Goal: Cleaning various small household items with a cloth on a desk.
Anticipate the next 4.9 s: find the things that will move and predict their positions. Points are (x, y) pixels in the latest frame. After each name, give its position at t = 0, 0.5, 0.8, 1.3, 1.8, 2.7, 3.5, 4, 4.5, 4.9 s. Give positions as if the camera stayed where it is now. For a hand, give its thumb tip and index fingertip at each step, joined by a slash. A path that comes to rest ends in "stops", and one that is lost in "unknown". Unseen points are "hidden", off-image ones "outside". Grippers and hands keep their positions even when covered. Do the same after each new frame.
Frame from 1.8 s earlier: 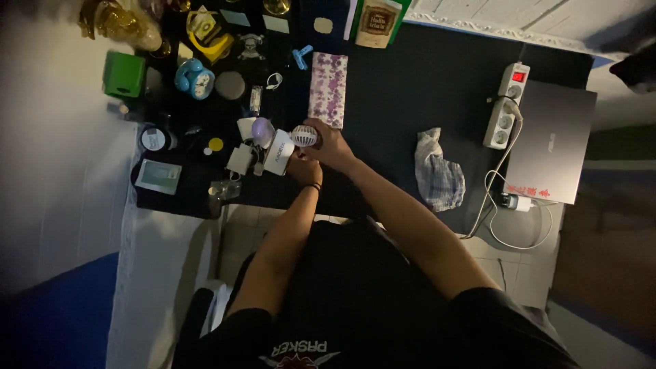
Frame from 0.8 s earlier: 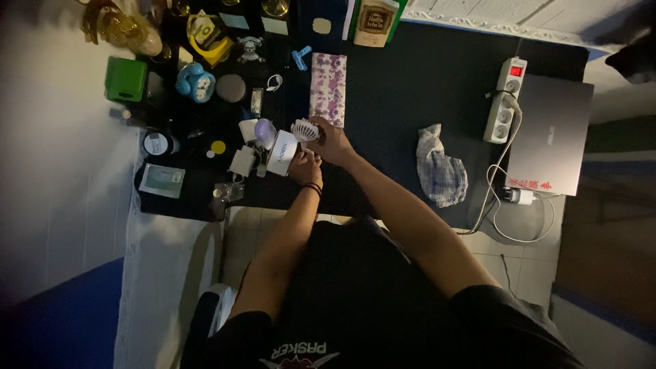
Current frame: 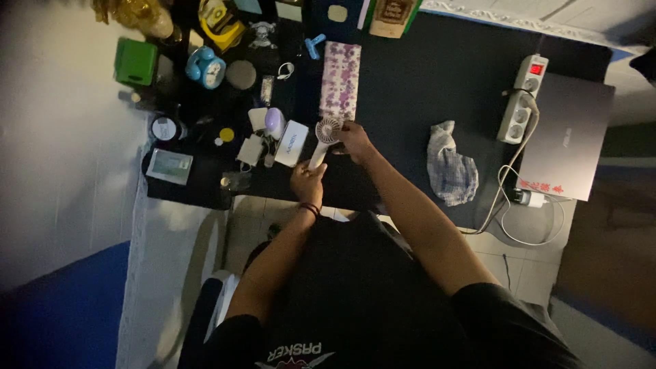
small handheld fan: (324, 139) (315, 150) (316, 152) (313, 153) (312, 152) (309, 148) (352, 153) stops
white charger with cable: (533, 199) (533, 199) (533, 199) (533, 199) (533, 199) (533, 199) (533, 199) (533, 199) (520, 197) (519, 196)
left hand: (323, 164)/(312, 160) (319, 177)/(304, 171) (320, 180)/(306, 172) (317, 180)/(306, 177) (312, 178)/(305, 177) (305, 172)/(294, 180) (457, 128)/(449, 120) (538, 170)/(533, 158) (535, 188)/(543, 174) (522, 189)/(534, 178)
right hand: (331, 129)/(329, 128) (320, 139)/(324, 133) (320, 142)/(326, 134) (317, 141)/(328, 130) (315, 136)/(321, 130) (321, 139)/(327, 129) (478, 140)/(483, 135) (553, 191)/(555, 188) (557, 210)/(560, 219) (549, 202)/(550, 212)

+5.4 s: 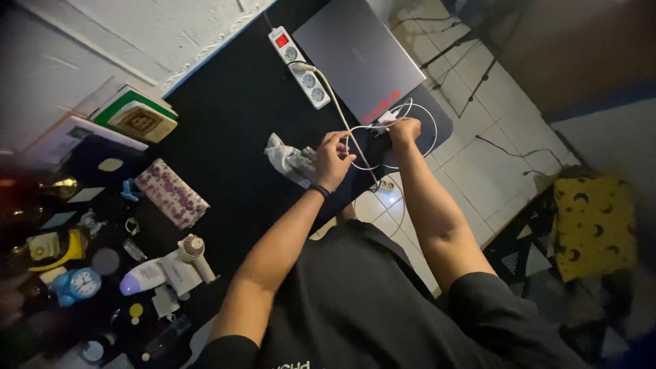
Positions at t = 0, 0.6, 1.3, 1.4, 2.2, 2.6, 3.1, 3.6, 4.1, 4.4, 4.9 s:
white charger with cable: (386, 120) (372, 104) (251, 146) (240, 156) (187, 165) (194, 170) (208, 177) (221, 179) (223, 175) (227, 175) (233, 170)
checkered cloth: (292, 161) (292, 161) (292, 161) (292, 161) (292, 161) (303, 170) (300, 170) (307, 162) (246, 157) (248, 166) (253, 155)
left hand: (354, 156)/(350, 133) (329, 174)/(315, 145) (239, 191)/(213, 171) (229, 192)/(205, 177) (168, 198)/(177, 185) (175, 199)/(172, 188) (195, 200)/(173, 201) (204, 210)/(190, 214) (207, 208)/(201, 211) (214, 212)/(203, 214) (199, 207)/(182, 190)
right hand: (384, 121)/(397, 122) (372, 117)/(379, 104) (240, 167)/(233, 156) (228, 177)/(219, 167) (240, 157)/(233, 145) (295, 171)/(295, 156) (295, 172)/(296, 159) (301, 171)/(308, 159) (255, 185)/(246, 175) (248, 185)/(237, 189) (241, 187)/(234, 179)

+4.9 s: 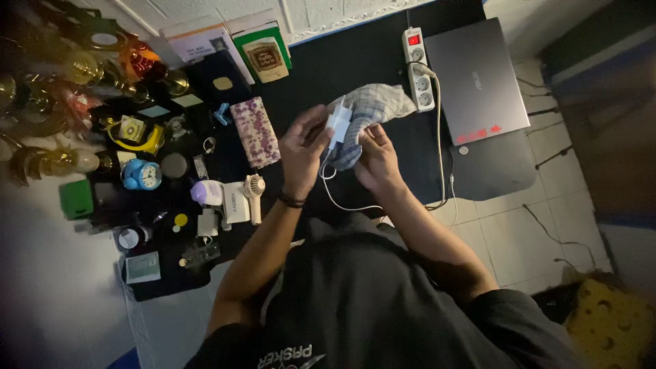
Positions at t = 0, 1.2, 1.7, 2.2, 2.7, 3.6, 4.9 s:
white charger with cable: (339, 123) (333, 121) (339, 126) (347, 120) (353, 121) (349, 117) (348, 120)
left hand: (327, 131)/(319, 111) (336, 133)/(324, 118) (340, 135)/(337, 122) (348, 137)/(343, 118) (354, 138)/(344, 118) (345, 134)/(340, 116) (345, 134)/(340, 116)
right hand: (363, 131)/(360, 122) (369, 133)/(358, 127) (356, 129)/(357, 117) (368, 116)/(360, 110) (373, 114)/(363, 109) (381, 110)/(365, 108) (375, 122)/(365, 118)

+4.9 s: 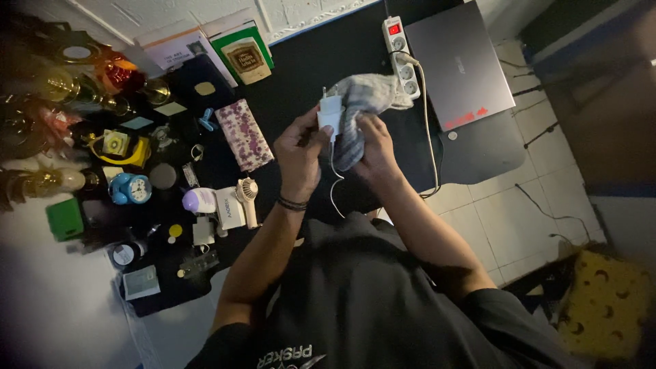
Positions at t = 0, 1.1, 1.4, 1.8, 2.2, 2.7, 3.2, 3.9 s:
white charger with cable: (330, 114) (333, 115) (336, 119) (339, 121) (338, 122) (350, 130) (348, 129) (330, 115)
checkered cloth: (362, 108) (363, 114) (360, 113) (360, 111) (366, 114) (366, 112) (368, 115) (364, 122)
left hand: (329, 129)/(322, 110) (332, 128)/(324, 109) (338, 134)/(329, 117) (342, 138)/(331, 122) (340, 140)/(330, 125) (348, 145)/(340, 131) (345, 144)/(336, 129) (324, 123)/(325, 110)
right hand: (359, 114)/(348, 111) (358, 117)/(346, 116) (357, 117)/(346, 111) (361, 117)/(350, 111) (376, 120)/(359, 114) (370, 119)/(359, 112) (364, 136)/(355, 120) (348, 128)/(349, 120)

